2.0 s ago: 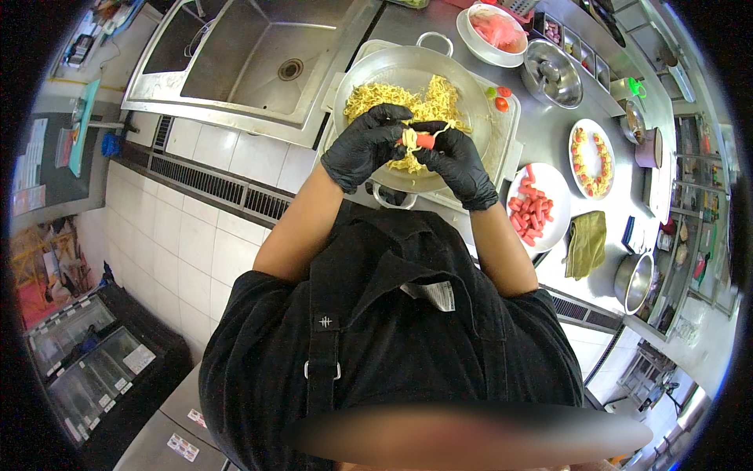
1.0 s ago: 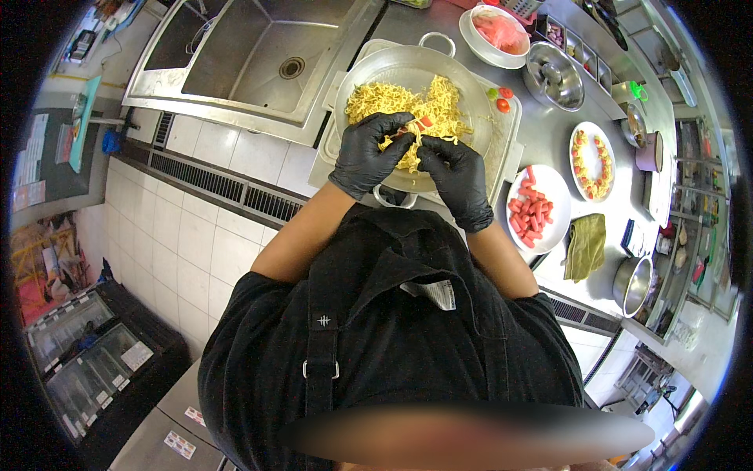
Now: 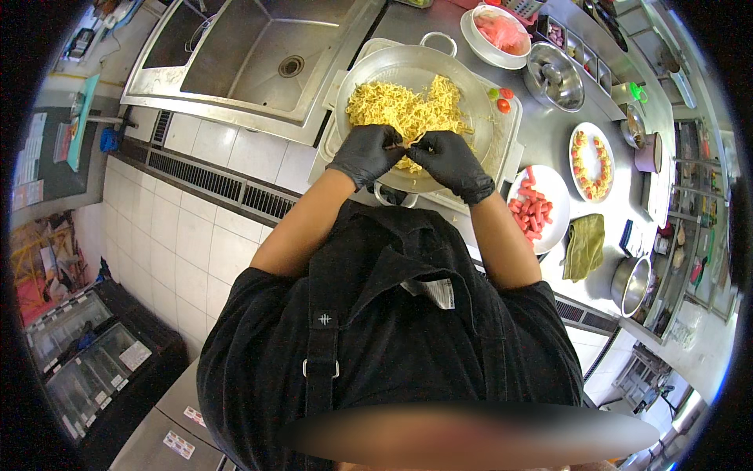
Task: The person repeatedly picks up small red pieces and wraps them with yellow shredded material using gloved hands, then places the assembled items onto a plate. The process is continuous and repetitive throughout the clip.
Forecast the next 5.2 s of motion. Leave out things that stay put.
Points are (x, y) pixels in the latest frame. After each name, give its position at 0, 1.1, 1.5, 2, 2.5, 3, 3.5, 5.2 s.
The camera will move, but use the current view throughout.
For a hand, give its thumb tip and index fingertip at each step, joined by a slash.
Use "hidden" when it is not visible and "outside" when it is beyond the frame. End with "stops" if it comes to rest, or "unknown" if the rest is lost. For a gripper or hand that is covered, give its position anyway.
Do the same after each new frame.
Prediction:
red sausage piece: hidden (383, 97) (375, 109) (403, 117) (392, 101) (389, 92) (399, 143) (418, 133)
bunch of yellow noodle strands: hidden hidden (442, 52) (413, 91) (395, 110) (394, 107) hidden (413, 133)
left hand: (408, 150)/(394, 144) (368, 108)/(373, 91) (365, 117)/(369, 105) (397, 122)/(392, 87) (384, 108)/(387, 94) (375, 98)/(383, 88) (407, 152)/(419, 144) (405, 135)/(411, 125)
right hand: (409, 152)/(417, 154) (401, 121)/(408, 119) (456, 59)/(453, 61) (420, 90)/(418, 88) (403, 126)/(409, 125) (405, 142)/(408, 141) (426, 138)/(427, 133) (425, 147)/(425, 120)

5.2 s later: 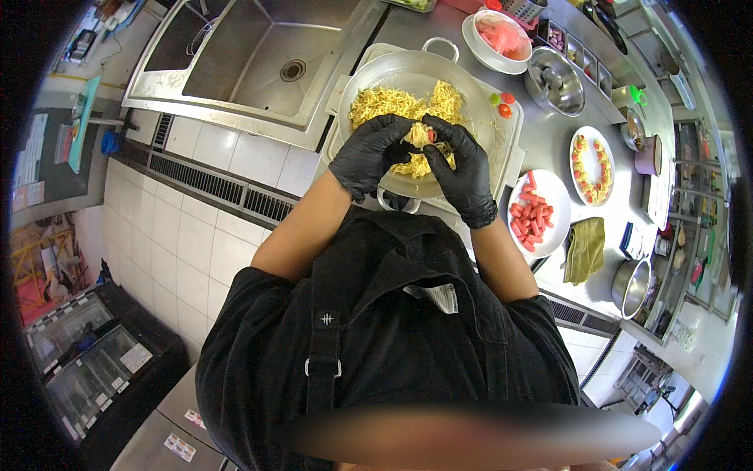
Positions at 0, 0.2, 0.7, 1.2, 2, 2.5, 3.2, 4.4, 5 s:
red sausage piece: (422, 135) (426, 131) (423, 131) (419, 134) (433, 138) (414, 119) (415, 121) (424, 136) (428, 137)
bunch of yellow noodle strands: (418, 135) (423, 131) (423, 131) (419, 137) (431, 138) (414, 119) (415, 120) (418, 132) (420, 135)
left hand: (410, 137)/(415, 127) (411, 127)/(417, 121) (428, 142)/(433, 114) (413, 138)/(417, 123) (423, 150)/(430, 127) (412, 130)/(411, 112) (414, 133)/(414, 113) (417, 145)/(413, 122) (422, 137)/(424, 128)
right hand: (429, 149)/(429, 122) (432, 145)/(433, 124) (432, 142)/(435, 124) (439, 139)/(433, 127) (441, 139)/(431, 124) (423, 149)/(429, 124) (430, 131)/(428, 115) (426, 148)/(423, 125) (422, 149)/(425, 110)

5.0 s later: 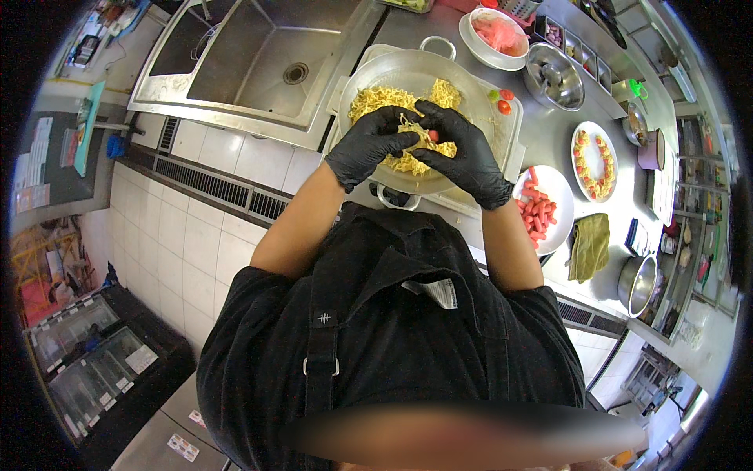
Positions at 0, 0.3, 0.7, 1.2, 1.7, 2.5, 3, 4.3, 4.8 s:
red sausage piece: (424, 135) (415, 122) (422, 142) (401, 109) (409, 133) (424, 133) (441, 159) (582, 132) (585, 135)
bunch of yellow noodle strands: (415, 134) (413, 126) (420, 136) (399, 114) (409, 133) (422, 133) (441, 158) hidden (586, 136)
left hand: (418, 136)/(420, 128) (407, 125)/(408, 118) (413, 142)/(416, 136) (390, 114)/(391, 109) (417, 144)/(416, 125) (421, 143)/(417, 120) (434, 176)/(444, 126) (424, 183)/(426, 156) (426, 189)/(424, 165)
right hand: (418, 148)/(420, 109) (432, 148)/(433, 124) (440, 119)/(434, 111) (421, 152)/(418, 138) (429, 144)/(422, 133) (430, 139)/(424, 126) (436, 165)/(436, 151) (583, 132)/(586, 128) (568, 154)/(567, 147)

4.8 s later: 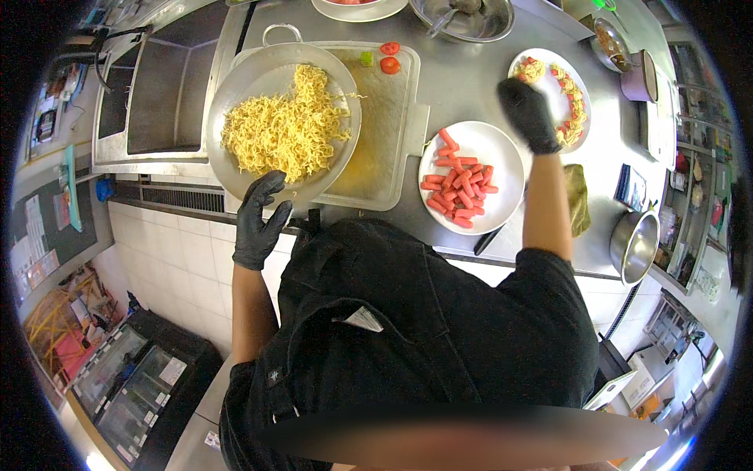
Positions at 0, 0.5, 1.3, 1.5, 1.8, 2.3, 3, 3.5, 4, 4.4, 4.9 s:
red sausage piece: hidden (401, 134) (238, 211) (231, 204) (226, 192) (237, 158) (241, 151) (257, 145) (241, 125) (224, 123) (212, 135)
bunch of yellow noodle strands: hidden (286, 95) (302, 79) (258, 71) (239, 120) (181, 170) (189, 151) (205, 153) (203, 172) (196, 172) (189, 182)
left hand: (289, 204)/(281, 179) (305, 210)/(310, 192) (229, 214)/(234, 199) (222, 209)/(228, 194) (219, 195)/(225, 183) (257, 162)/(247, 123) (233, 147)/(244, 127) (253, 157)/(245, 126) (236, 136)/(238, 120) (217, 138)/(224, 117) (207, 155)/(215, 131)
right hand: (504, 97)/(503, 88) (404, 143)/(402, 130) (323, 71)/(333, 54) (297, 51)/(305, 37) (283, 80)/(284, 70) (203, 119)/(199, 107) (212, 93)/(224, 81) (240, 118)/(256, 113) (246, 164)/(245, 140) (257, 167)/(267, 162) (263, 162)/(260, 153)

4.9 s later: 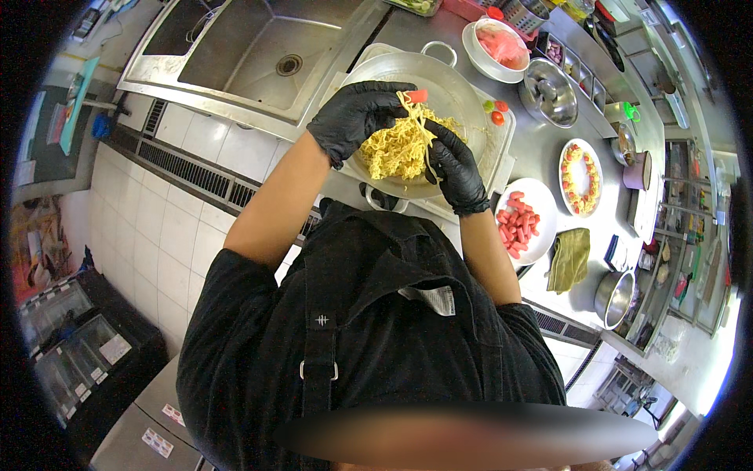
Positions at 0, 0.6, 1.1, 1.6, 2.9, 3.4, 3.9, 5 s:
red sausage piece: (412, 97) (407, 151) (414, 114) (414, 164) (417, 138) (400, 130) (397, 135) (402, 115)
bunch of yellow noodle strands: (416, 121) (416, 146) (409, 124) (415, 162) (423, 140) (400, 129) hidden (400, 118)
left hand: (397, 110)/(411, 96) (398, 157)/(411, 141) (402, 118)/(405, 111) (405, 164)/(419, 152) (420, 151)/(430, 130) (398, 137)/(403, 124) (414, 137)/(413, 134) (400, 118)/(402, 116)
right hand: (433, 146)/(420, 138) (433, 134)/(430, 136) (410, 150)/(407, 147) (429, 155)/(430, 151) (430, 149)/(431, 145) (446, 150)/(445, 122) (436, 147)/(430, 119) (404, 156)/(409, 142)

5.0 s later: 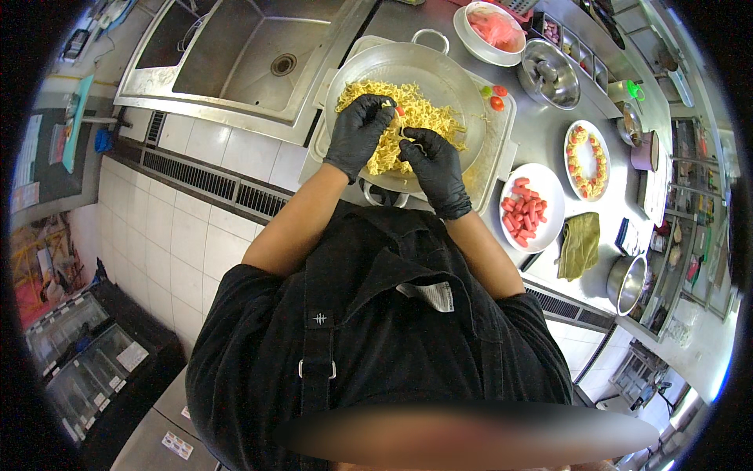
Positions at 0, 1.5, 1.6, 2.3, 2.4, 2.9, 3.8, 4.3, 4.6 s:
red sausage piece: (394, 108) (367, 117) (364, 114) (357, 92) (359, 95) hidden hidden hidden hidden
bunch of yellow noodle strands: (392, 111) (364, 115) (358, 112) (351, 89) (353, 90) hidden hidden hidden hidden
long tangle of yellow noodles: hidden hidden hidden (424, 127) (442, 108) (424, 102) (441, 92) (508, 48) (438, 67)
left hand: (391, 111)/(394, 108) (364, 121)/(364, 109) (358, 117)/(357, 106) (351, 94)/(348, 84) (353, 95)/(351, 86) (365, 114)/(374, 105) (382, 116)/(374, 107) (370, 133)/(364, 122) (342, 111)/(350, 106)
right hand: (399, 150)/(404, 135) (424, 137)/(419, 126) (422, 142)/(416, 130) (449, 117)/(449, 107) (466, 93)/(466, 82) (429, 103)/(427, 80) (474, 80)/(463, 63) outside (470, 58)/(463, 37)

